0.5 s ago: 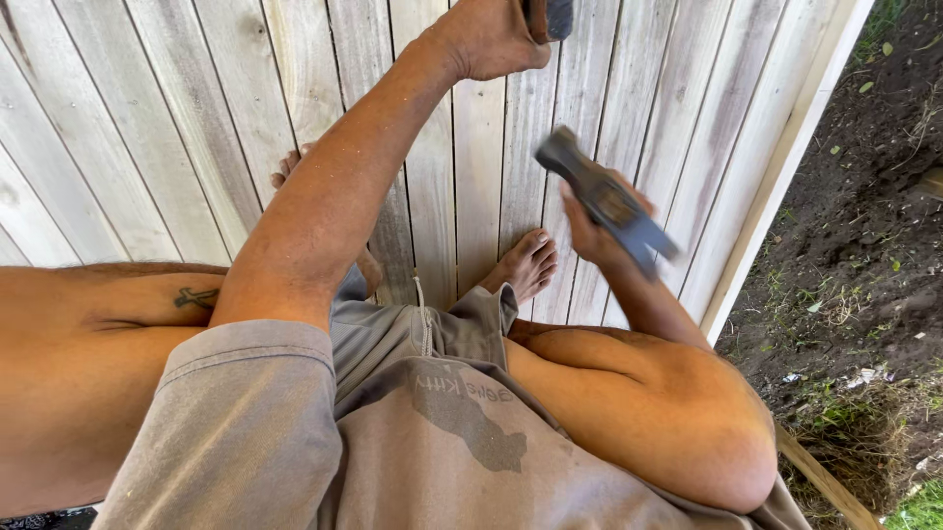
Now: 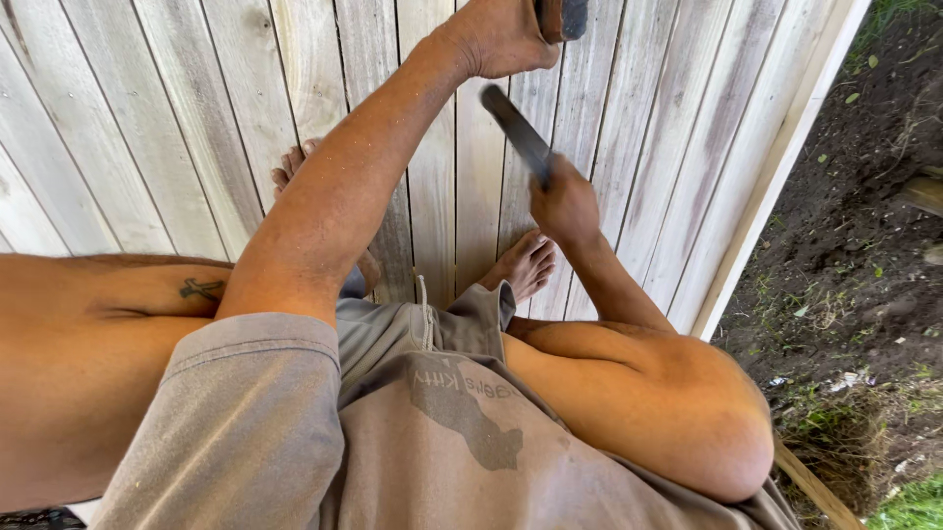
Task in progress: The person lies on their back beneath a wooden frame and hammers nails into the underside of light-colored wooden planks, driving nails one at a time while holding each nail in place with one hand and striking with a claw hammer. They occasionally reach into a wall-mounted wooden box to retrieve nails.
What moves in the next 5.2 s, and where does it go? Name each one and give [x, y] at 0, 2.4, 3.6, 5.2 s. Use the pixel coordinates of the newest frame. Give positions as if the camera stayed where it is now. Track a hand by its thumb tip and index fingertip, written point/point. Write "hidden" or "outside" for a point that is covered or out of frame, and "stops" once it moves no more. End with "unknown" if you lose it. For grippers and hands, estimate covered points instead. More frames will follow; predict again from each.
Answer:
claw hammer: [520, 134] [503, 120] [526, 111] [444, 102]
dark metal nail punch: [561, 19] hidden [457, 16] [452, 1]
left hand: [547, 56]/[545, 37] [481, 12]/[463, 26] [474, 6]/[468, 11] outside
right hand: [531, 170]/[546, 171] [516, 170]/[531, 148] [510, 141]/[528, 138] [476, 135]/[498, 125]

